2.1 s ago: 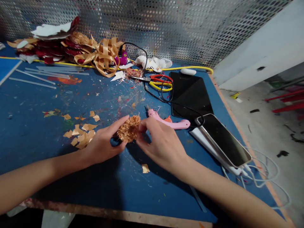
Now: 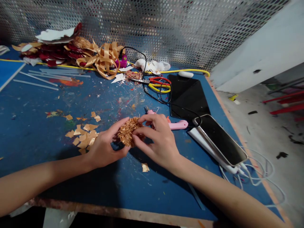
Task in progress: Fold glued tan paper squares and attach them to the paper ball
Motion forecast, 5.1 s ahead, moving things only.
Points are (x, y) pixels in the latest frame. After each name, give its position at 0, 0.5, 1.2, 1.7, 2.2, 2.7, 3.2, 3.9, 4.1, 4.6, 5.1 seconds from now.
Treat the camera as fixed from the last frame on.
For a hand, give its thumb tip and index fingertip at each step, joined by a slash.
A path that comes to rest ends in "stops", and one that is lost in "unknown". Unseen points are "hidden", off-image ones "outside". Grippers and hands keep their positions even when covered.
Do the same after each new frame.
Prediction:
ruffled tan paper ball: (129, 132) (132, 130) (123, 132) (122, 135) (122, 135) (121, 138) (121, 130) (117, 131) (119, 127) (120, 139) (118, 149)
left hand: (130, 147)/(128, 118) (129, 144)/(127, 116) (125, 134)/(122, 121) (123, 137)/(123, 125) (122, 136)/(123, 124) (121, 140)/(123, 130) (118, 132)/(122, 120) (119, 132)/(119, 122) (118, 128)/(119, 118) (120, 141)/(125, 130) (102, 108)/(114, 109)
right hand: (136, 133)/(134, 135) (196, 107)/(203, 114) (169, 128)/(168, 128) (166, 130)/(166, 130) (165, 131)/(165, 131) (163, 132)/(163, 131) (163, 132)/(162, 132) (163, 132)/(163, 132) (166, 130)/(165, 131) stops

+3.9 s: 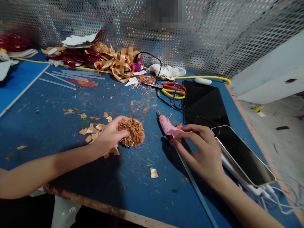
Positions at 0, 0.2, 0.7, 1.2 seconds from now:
ruffled tan paper ball: (131, 132) (133, 129) (133, 140) (130, 150)
left hand: (131, 133)/(131, 123) (131, 130)/(131, 120) (131, 142)/(137, 132) (119, 109)/(129, 111)

